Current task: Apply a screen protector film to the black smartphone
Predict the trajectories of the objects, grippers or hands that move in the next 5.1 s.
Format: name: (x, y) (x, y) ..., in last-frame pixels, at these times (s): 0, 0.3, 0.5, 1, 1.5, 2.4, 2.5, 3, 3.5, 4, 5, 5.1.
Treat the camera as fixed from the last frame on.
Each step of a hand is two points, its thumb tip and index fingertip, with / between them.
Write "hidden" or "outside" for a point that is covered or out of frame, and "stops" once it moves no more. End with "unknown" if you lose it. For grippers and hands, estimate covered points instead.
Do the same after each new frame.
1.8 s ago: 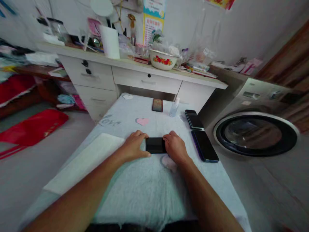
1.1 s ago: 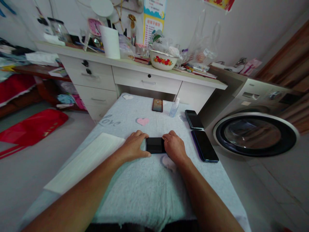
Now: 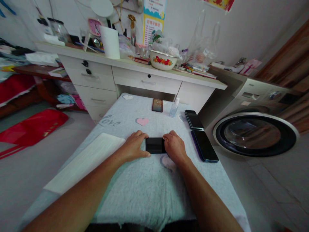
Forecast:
right hand: (166, 138)/(163, 140) (163, 139)/(160, 140) (163, 140)/(160, 140) (168, 137)/(165, 139) (164, 138)/(163, 141) (157, 138)/(156, 140) (159, 138)/(157, 140) (155, 139)/(153, 141) (152, 140)/(149, 140) (153, 139)/(151, 141) (149, 141)/(145, 139) (150, 140)/(146, 139)

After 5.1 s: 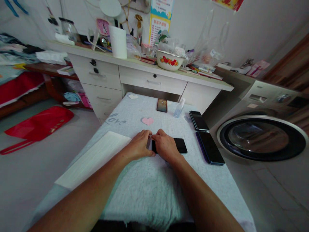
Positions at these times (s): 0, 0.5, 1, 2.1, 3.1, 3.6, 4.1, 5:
right hand: (155, 140)/(151, 139) (157, 139)/(154, 140) (155, 140)/(150, 138) (156, 140)/(152, 139) (155, 148)/(151, 150) (155, 143)/(151, 143) (157, 150)/(151, 152) (156, 150)/(150, 151)

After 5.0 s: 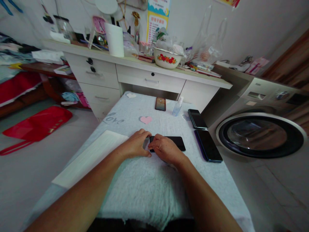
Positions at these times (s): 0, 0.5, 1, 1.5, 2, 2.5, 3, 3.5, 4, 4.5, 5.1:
right hand: (154, 148)/(148, 150) (155, 142)/(151, 144) (154, 143)/(151, 144) (158, 139)/(155, 140) (157, 143)/(154, 146) (156, 144)/(152, 146) (159, 138)/(156, 139) (155, 140)/(152, 140) (158, 138)/(157, 141) (163, 140)/(160, 140) (156, 142)/(155, 143)

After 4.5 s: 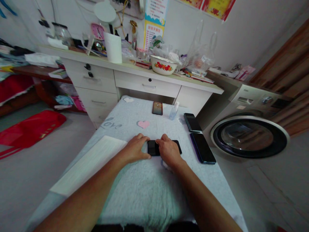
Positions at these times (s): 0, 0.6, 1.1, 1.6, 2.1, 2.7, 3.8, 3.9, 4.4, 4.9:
right hand: (160, 144)/(157, 144) (154, 146)/(153, 147) (164, 144)/(160, 143) (167, 143)/(166, 145) (167, 144)/(164, 145) (178, 141)/(176, 144) (174, 142)/(173, 145) (176, 142)/(174, 145) (180, 146)/(177, 147) (181, 151)/(179, 155)

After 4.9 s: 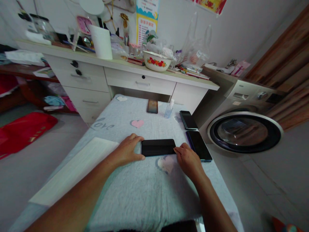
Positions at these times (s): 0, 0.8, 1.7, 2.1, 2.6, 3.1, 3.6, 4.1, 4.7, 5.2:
right hand: (177, 150)/(175, 154) (165, 146)/(163, 149) (152, 148)/(152, 150) (148, 153)/(145, 154) (161, 143)/(158, 143) (152, 149)/(148, 146) (147, 151)/(144, 149) (160, 144)/(155, 142) (172, 143)/(168, 142) (167, 143)/(163, 143)

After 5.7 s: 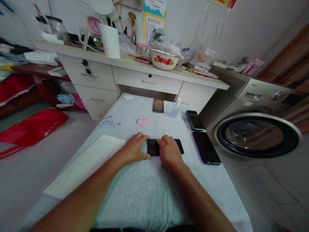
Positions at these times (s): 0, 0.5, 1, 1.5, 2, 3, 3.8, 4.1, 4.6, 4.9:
right hand: (161, 145)/(157, 143) (155, 152)/(150, 150) (158, 157)/(149, 159) (157, 153)/(150, 153) (161, 158)/(152, 158) (167, 149)/(160, 147) (160, 149)/(154, 146) (167, 144)/(162, 141) (159, 147)/(154, 144) (158, 147)/(153, 146)

